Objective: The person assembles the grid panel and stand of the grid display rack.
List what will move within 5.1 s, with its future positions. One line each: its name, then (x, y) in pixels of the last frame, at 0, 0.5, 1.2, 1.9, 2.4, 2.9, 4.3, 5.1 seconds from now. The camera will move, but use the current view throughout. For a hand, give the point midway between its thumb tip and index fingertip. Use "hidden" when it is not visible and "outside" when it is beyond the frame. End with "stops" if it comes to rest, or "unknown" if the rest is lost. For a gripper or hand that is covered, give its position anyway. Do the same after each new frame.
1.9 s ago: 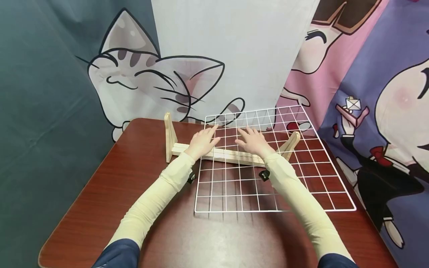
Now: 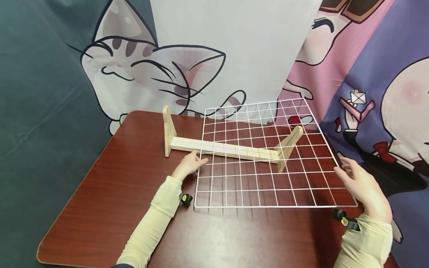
white wire grid panel: (257, 146) (257, 146) (258, 146) (257, 140) (259, 133) (260, 128) (265, 119) (262, 114)
left hand: (202, 155) (203, 165) (201, 173) (201, 168) (202, 162) (201, 158) (194, 153) (187, 149)
right hand: (339, 164) (340, 174) (343, 174) (346, 172) (351, 169) (352, 169) (345, 167) (332, 164)

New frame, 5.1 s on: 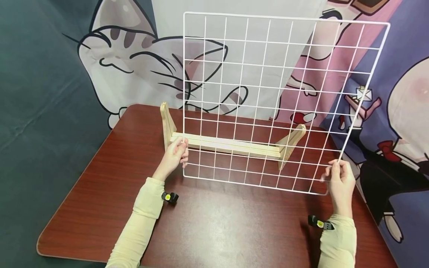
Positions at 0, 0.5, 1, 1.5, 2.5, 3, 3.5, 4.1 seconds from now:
white wire grid panel: (264, 111) (260, 102) (258, 91) (256, 80) (253, 62) (252, 54) (250, 44) (250, 31)
left hand: (186, 145) (181, 139) (178, 131) (174, 122) (167, 105) (165, 99) (160, 90) (157, 74)
right hand: (335, 163) (331, 160) (328, 154) (326, 147) (327, 131) (329, 122) (330, 112) (335, 100)

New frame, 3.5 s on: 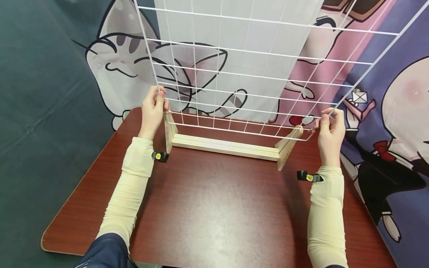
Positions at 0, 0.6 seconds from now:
white wire grid panel: (247, 48) (246, 36)
left hand: (163, 91) (160, 77)
right hand: (324, 112) (328, 100)

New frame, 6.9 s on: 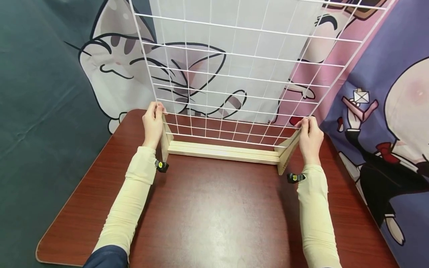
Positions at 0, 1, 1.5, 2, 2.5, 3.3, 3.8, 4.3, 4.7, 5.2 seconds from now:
white wire grid panel: (241, 65) (241, 65) (241, 66) (240, 67) (240, 69) (239, 72) (239, 73) stops

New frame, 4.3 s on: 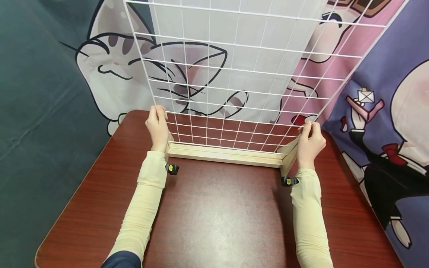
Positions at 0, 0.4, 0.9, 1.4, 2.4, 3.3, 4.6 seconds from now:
white wire grid panel: (241, 75) (241, 75) (241, 76) (241, 77) (240, 77) (240, 80) (241, 85)

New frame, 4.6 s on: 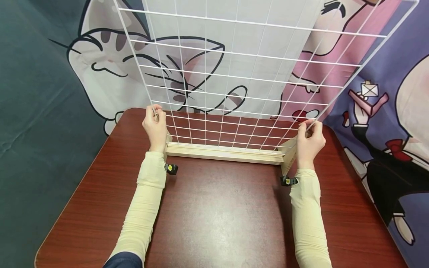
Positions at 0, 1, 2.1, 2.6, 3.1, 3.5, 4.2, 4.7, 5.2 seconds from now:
white wire grid panel: (239, 82) (238, 84) (238, 88) stops

